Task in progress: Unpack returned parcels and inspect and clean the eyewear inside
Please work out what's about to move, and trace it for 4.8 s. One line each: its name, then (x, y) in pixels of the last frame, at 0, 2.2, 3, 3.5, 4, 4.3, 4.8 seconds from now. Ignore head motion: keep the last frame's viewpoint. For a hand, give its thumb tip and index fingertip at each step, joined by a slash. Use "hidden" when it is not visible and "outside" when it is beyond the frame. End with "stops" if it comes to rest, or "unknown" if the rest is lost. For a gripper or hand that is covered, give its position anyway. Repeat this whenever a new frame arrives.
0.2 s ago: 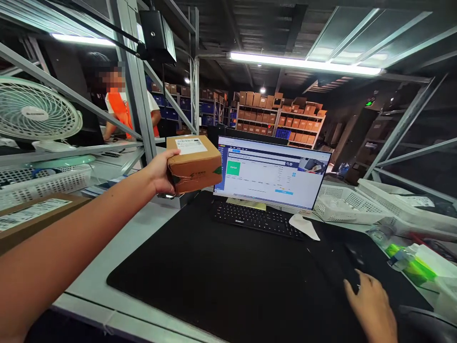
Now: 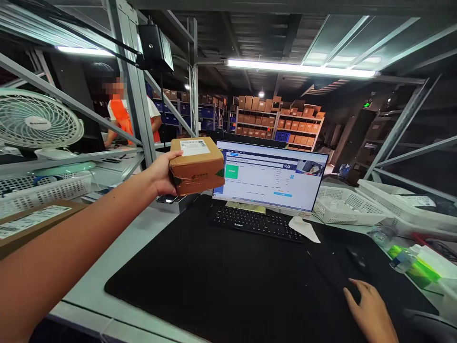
small brown cardboard box with green tape: (197, 165) (231, 276) (222, 269) (222, 267) (227, 270) (228, 270) (221, 273)
slim black utility knife: (322, 270) hidden (209, 237) (240, 251) (242, 238) (243, 232) (249, 232)
left hand: (189, 153)/(192, 164) (201, 288)/(237, 242) (206, 285)/(209, 270) (217, 289)/(210, 269) (236, 280)/(223, 262) (239, 260)/(220, 261) (215, 319)/(221, 289)

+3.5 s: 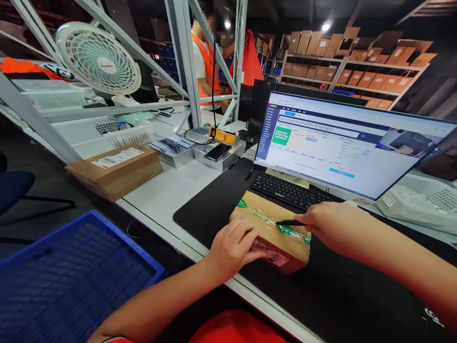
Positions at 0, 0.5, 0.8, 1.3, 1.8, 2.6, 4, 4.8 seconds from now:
small brown cardboard box with green tape: (271, 233) (274, 236) (273, 235) (267, 236) (270, 236) (268, 230) (245, 214) (246, 213)
slim black utility knife: (289, 223) (290, 210) (291, 203) (296, 205) (308, 208) (331, 226) (301, 241) (370, 214)
silver box sleeve with glasses picture: hidden hidden hidden (268, 227) (268, 227) (268, 227) (241, 203) (242, 200)
left hand: (266, 251)/(259, 232) (284, 249)/(269, 227) (290, 232)/(267, 226) (265, 276)/(268, 251) (276, 225)/(286, 203) (282, 206)/(274, 204) (219, 192)/(217, 180) (231, 189)/(237, 174)

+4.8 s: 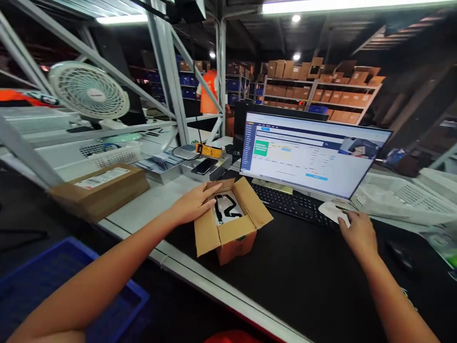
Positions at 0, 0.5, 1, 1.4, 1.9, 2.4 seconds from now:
small brown cardboard box with green tape: (231, 221) (230, 224) (232, 225) (246, 233) (265, 249) (292, 236)
slim black utility knife: (345, 212) (363, 236) stops
silver box sleeve with glasses picture: (227, 209) (225, 208) (231, 219) (249, 224) (271, 230) hidden
left hand: (216, 200)/(221, 185) (205, 183)/(214, 190) (199, 186)/(209, 199) (231, 188)/(229, 187) (274, 241)/(256, 187) (279, 236)/(275, 190)
right hand: (341, 218)/(340, 214) (238, 216)/(238, 222) (244, 249)/(246, 211) (269, 263)/(262, 222) (265, 270)/(286, 215) (292, 281)/(282, 238)

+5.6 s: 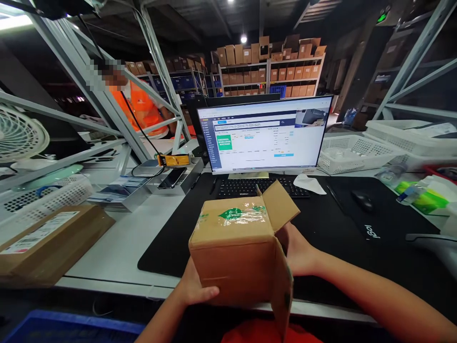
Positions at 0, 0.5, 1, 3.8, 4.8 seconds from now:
small brown cardboard box with green tape: (239, 250) (184, 222) (154, 212) (124, 235) (124, 235)
silver box sleeve with glasses picture: hidden (292, 218) (281, 223) (300, 224) (264, 217)
left hand: (216, 288)/(218, 245) (168, 249)/(173, 234) (138, 232)/(119, 188) (145, 279)/(74, 298) (246, 234)/(240, 199)
right hand: (268, 279)/(261, 217) (304, 224)/(306, 185) (294, 235)/(272, 202) (320, 232)/(313, 219) (295, 207)/(295, 214)

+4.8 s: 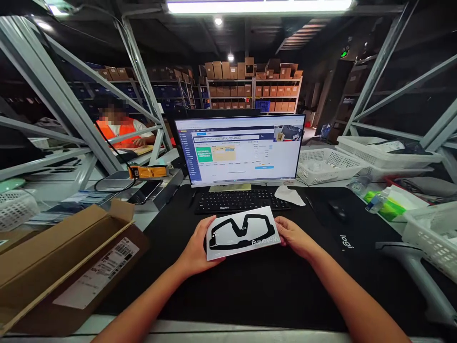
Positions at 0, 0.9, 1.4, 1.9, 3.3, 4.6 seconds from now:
silver box sleeve with glasses picture: (242, 234) (223, 241) (210, 248) (185, 246) (179, 215) (177, 218)
silver and red inner box tray: hidden (274, 228) (272, 233) hidden (254, 275) (231, 270)
left hand: (222, 255)/(216, 216) (203, 266)/(199, 229) (186, 278)/(182, 238) (153, 276)/(139, 233) (192, 219)/(172, 198) (226, 282)/(227, 284)
right hand: (272, 222)/(274, 229) (292, 222)/(299, 230) (294, 225)/(301, 231) unknown

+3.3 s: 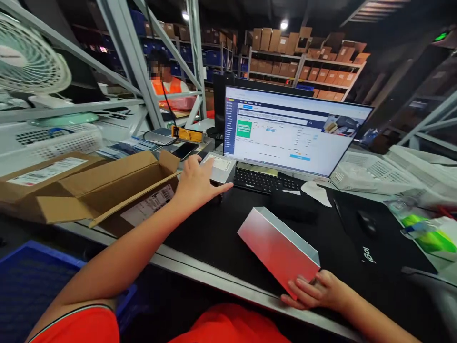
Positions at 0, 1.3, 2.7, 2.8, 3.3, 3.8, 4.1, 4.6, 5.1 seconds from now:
silver and red inner box tray: (278, 250) (266, 243) (265, 243) (262, 241) (251, 242) (261, 216) (268, 199) (256, 195) (256, 195)
white paper cards: hidden (293, 199) (295, 197) (284, 223) (248, 243) (263, 219) hidden hidden hidden
black zippered glasses case: (293, 207) (293, 207) (293, 207) (293, 207) (293, 207) (364, 195) (335, 220) (293, 220) (300, 237)
left hand: (229, 185)/(215, 161) (249, 246)/(249, 248) (247, 249)/(246, 250) (246, 250)/(246, 251) (235, 251)/(236, 253) (251, 224)/(249, 226) (262, 209)/(263, 209) (281, 233)/(277, 199) (276, 242)/(291, 212)
right hand: (304, 277)/(283, 283) (304, 204)/(298, 198) (300, 196)/(303, 192) (293, 216)/(295, 207) (304, 238)/(291, 208) (343, 210)/(347, 194) (324, 225)/(318, 202) (305, 239)/(295, 207) (318, 224)/(305, 217)

